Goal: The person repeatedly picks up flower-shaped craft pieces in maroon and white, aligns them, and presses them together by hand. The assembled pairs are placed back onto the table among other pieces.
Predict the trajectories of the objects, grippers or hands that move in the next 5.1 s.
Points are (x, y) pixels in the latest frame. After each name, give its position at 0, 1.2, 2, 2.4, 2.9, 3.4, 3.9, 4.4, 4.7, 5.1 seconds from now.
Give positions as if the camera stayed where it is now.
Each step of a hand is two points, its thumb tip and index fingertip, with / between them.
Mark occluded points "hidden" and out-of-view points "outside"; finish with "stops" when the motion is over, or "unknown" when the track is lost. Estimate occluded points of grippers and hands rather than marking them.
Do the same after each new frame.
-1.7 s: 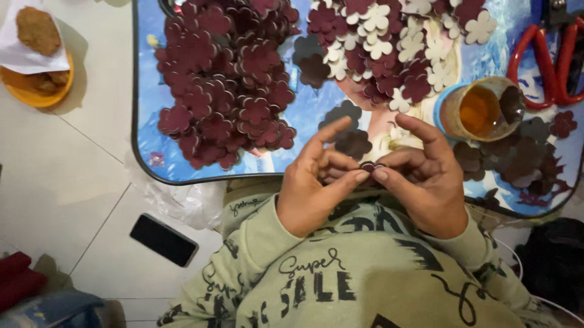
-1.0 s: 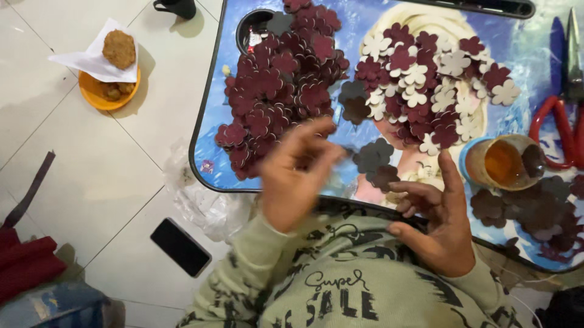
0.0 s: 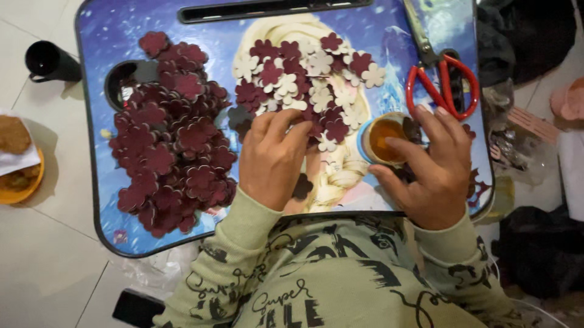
small maroon flower cutout with white back: (301, 123) (329, 191) (328, 203) (328, 196) (327, 226) (328, 221) (327, 214) (310, 202) (310, 203) (337, 205)
dark brown flower cutout: (301, 187) (301, 187) (301, 187) (301, 187) (301, 187) (301, 187) (305, 178) (297, 180) (268, 169) (307, 195)
left hand: (304, 138)/(308, 123) (314, 198)/(312, 162) (318, 198)/(304, 150) (312, 196)/(296, 152) (314, 220)/(305, 210) (314, 215)/(309, 201) (302, 198)/(304, 184) (292, 178)/(289, 173) (255, 179)/(260, 172) (297, 198)/(284, 166)
right hand: (373, 166)/(394, 141) (366, 213)/(357, 197) (354, 209)/(334, 197) (362, 220)/(348, 209) (343, 222)/(345, 189) (345, 218)/(347, 183) (340, 215)/(333, 179) (319, 201)/(305, 163) (322, 201)/(309, 160) (352, 206)/(352, 161)

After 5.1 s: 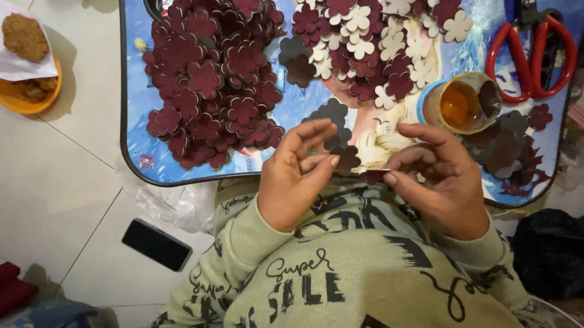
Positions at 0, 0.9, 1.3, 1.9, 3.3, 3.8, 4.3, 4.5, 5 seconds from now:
small maroon flower cutout with white back: (374, 175) (351, 174) (349, 175) (349, 170) (350, 161) (355, 165) stops
dark brown flower cutout: (345, 159) (350, 172) (348, 172) (349, 167) (350, 159) (355, 162) stops
left hand: (334, 160)/(325, 122) (336, 164)/(331, 121) (335, 160)/(328, 118) (337, 170)/(319, 116) (347, 176)/(323, 115) (345, 174)/(321, 111) (337, 160)/(305, 102) (333, 157)/(303, 102) (342, 166)/(312, 110)
right hand: (392, 179)/(403, 130) (367, 176)/(370, 130) (363, 175)/(368, 130) (362, 175)/(372, 125) (364, 168)/(372, 121) (363, 166)/(374, 118) (371, 159)/(379, 117) stops

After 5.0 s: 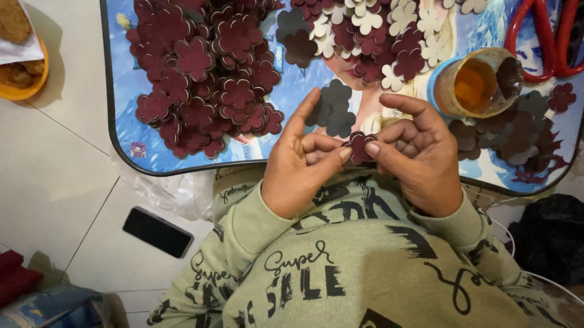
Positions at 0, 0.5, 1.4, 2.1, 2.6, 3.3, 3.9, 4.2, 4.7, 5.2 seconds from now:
left hand: (345, 154)/(313, 94) (344, 151)/(316, 95) (344, 155)/(321, 95) (347, 153)/(318, 90) (348, 160)/(325, 90) (346, 155)/(321, 93) (347, 152)/(324, 93) (348, 152)/(324, 95) (344, 152)/(324, 98) (345, 149)/(316, 94)
right hand: (373, 146)/(386, 100) (373, 149)/(384, 100) (370, 153)/(382, 98) (366, 157)/(395, 99) (367, 149)/(377, 120) (374, 156)/(392, 96) (373, 153)/(390, 95) (373, 151)/(389, 95) (370, 154)/(389, 91) (365, 164)/(389, 96)

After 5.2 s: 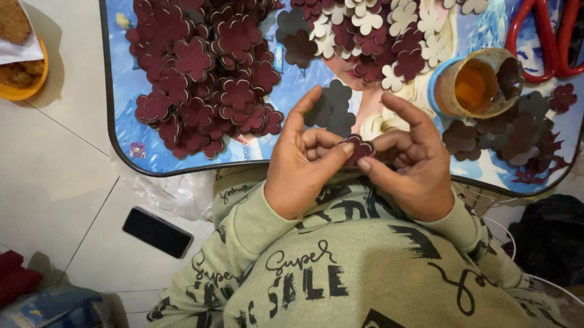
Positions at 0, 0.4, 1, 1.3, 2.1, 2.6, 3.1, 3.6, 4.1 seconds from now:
small maroon flower cutout with white back: (359, 150) (365, 153) (362, 146) (358, 147) (359, 153) (352, 154) (400, 155) (351, 152) (349, 153)
dark brown flower cutout: (359, 149) (365, 150) (362, 144) (358, 145) (359, 150) (348, 153) (345, 147) (350, 149) (348, 151)
left hand: (346, 150)/(317, 96) (351, 157)/(330, 97) (349, 151)/(328, 99) (347, 148)/(323, 97) (341, 149)/(330, 106) (334, 151)/(322, 107) (326, 143)/(301, 97) (328, 145)/(309, 101) (328, 143)/(310, 101)
right hand: (366, 165)/(391, 97) (379, 155)/(405, 90) (371, 160)/(396, 93) (396, 142)/(405, 87) (378, 150)/(411, 97) (363, 150)/(389, 115) (412, 160)/(460, 102) (367, 152)/(386, 94) (365, 149)/(381, 89)

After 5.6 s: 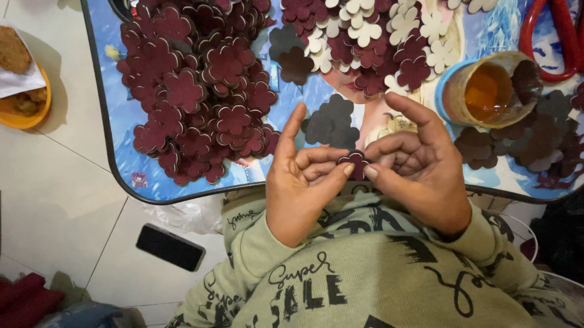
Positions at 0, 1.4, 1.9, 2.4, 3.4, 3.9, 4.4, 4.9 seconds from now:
small maroon flower cutout with white back: (356, 166) (366, 149) (367, 153) (369, 154) (372, 147) (374, 144) (375, 149) (375, 152)
dark brown flower cutout: (356, 163) (366, 146) (367, 150) (369, 151) (372, 145) (374, 142) (375, 147) (375, 150)
left hand: (345, 171)/(298, 109) (351, 160)/(302, 95) (355, 153)/(306, 89) (355, 154)/(309, 92) (357, 155)/(297, 91) (363, 159)/(300, 89) (359, 158)/(302, 90) (361, 159)/(313, 91)
right hand: (375, 170)/(394, 98) (383, 151)/(410, 85) (380, 149)/(405, 88) (380, 149)/(407, 89) (384, 150)/(415, 84) (386, 148)/(415, 86) (387, 152)/(413, 87) (384, 152)/(411, 89)

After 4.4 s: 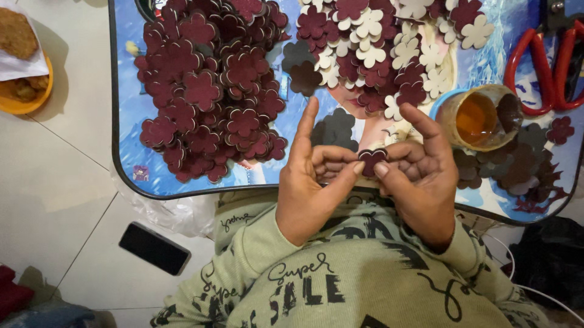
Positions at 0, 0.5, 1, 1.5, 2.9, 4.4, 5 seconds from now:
small maroon flower cutout with white back: hidden hidden hidden hidden (371, 72) (390, 153) (384, 157)
left hand: (356, 170)/(307, 102) (358, 171)/(318, 104) (357, 173)/(322, 106) (344, 172)/(298, 100) (364, 99)/(381, 60) (373, 156)/(371, 108) (368, 159)/(354, 98)
right hand: (382, 167)/(409, 109) (379, 166)/(407, 111) (382, 167)/(409, 113) (393, 161)/(425, 109) (440, 151)/(483, 128) (414, 176)/(405, 159) (406, 173)/(391, 157)

